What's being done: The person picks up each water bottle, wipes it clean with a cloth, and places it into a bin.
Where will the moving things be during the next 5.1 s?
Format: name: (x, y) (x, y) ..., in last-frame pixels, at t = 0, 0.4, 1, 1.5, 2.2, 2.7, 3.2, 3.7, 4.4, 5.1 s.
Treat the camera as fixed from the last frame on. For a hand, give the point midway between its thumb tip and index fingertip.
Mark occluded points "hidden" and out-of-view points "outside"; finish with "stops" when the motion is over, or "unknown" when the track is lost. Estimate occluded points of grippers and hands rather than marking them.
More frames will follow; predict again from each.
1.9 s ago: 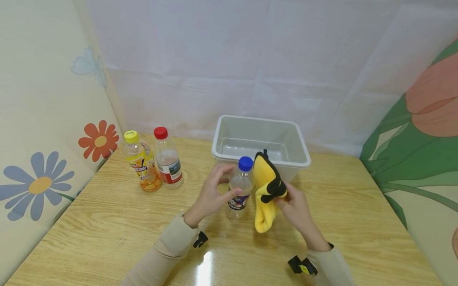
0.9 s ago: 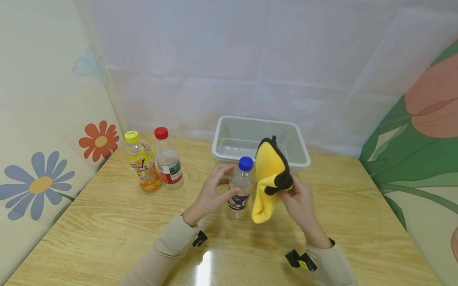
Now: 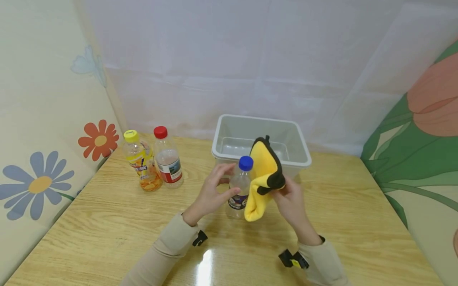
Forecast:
yellow cloth with black trim: (263, 177) (261, 183) (257, 195) (255, 200) (256, 209) (263, 195) (267, 188) (269, 181) (268, 174) (262, 173)
left hand: (242, 178) (242, 178) (242, 178) (242, 179) (241, 178) (238, 176) (237, 176) (234, 171) (242, 175) (241, 174)
right hand: (274, 184) (272, 190) (267, 197) (263, 201) (263, 202) (273, 195) (279, 191) (283, 186) (281, 178) (274, 176)

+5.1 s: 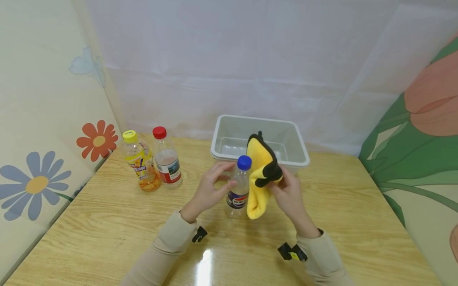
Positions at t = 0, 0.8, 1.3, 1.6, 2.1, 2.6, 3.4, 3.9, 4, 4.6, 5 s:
yellow cloth with black trim: (261, 173) (260, 183) (257, 192) (256, 197) (254, 206) (254, 214) (262, 203) (266, 196) (267, 196) (268, 186) (267, 180)
right hand: (272, 176) (270, 186) (267, 193) (263, 196) (260, 198) (258, 201) (270, 199) (277, 196) (278, 195) (280, 189) (278, 186)

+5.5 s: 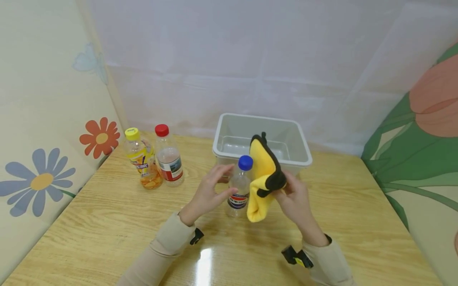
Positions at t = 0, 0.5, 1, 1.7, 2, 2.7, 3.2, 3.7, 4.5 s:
yellow cloth with black trim: (264, 177) (262, 182) (261, 187) (258, 196) (256, 201) (253, 216) (257, 216) (264, 199) (266, 186)
right hand: (277, 184) (275, 188) (274, 191) (269, 197) (266, 200) (261, 209) (264, 206) (274, 199) (278, 189)

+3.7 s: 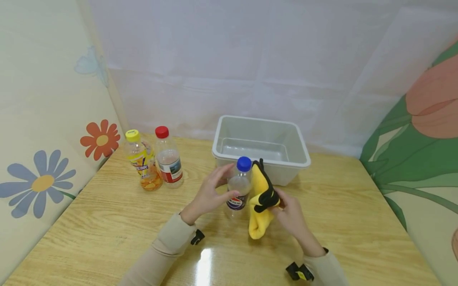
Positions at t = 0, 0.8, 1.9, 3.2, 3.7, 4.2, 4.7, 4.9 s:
clear Pepsi bottle with blue cap: (238, 190) (238, 190) (237, 190) (237, 190) (241, 188) (244, 174) (246, 152) (247, 141)
yellow cloth with black trim: (263, 199) (265, 186) (260, 184) (255, 208) (259, 210) (270, 208) (276, 211) (278, 212)
left hand: (240, 180) (237, 181) (237, 181) (238, 181) (240, 179) (243, 165) (245, 140) (245, 128)
right hand: (273, 199) (277, 190) (269, 184) (260, 198) (264, 199) (279, 203) (285, 206) (287, 207)

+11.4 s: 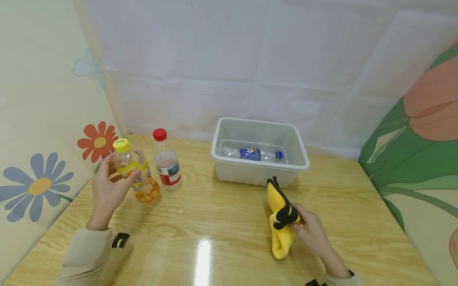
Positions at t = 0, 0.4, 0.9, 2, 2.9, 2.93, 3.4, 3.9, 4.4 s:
yellow cloth with black trim: (282, 218) (282, 218) (282, 218) (281, 214) (273, 204) (273, 203) (270, 193) (264, 191) (259, 194)
yellow-labelled bottle with yellow cap: (137, 172) (141, 177) (154, 180) (194, 184) (219, 189) (220, 189) (230, 191) (233, 194) (234, 195)
left hand: (128, 162) (134, 169) (147, 173) (193, 176) (220, 180) (221, 180) (233, 182) (237, 185) (237, 186)
right hand: (292, 216) (292, 216) (292, 216) (291, 212) (285, 203) (284, 202) (283, 194) (276, 192) (270, 194)

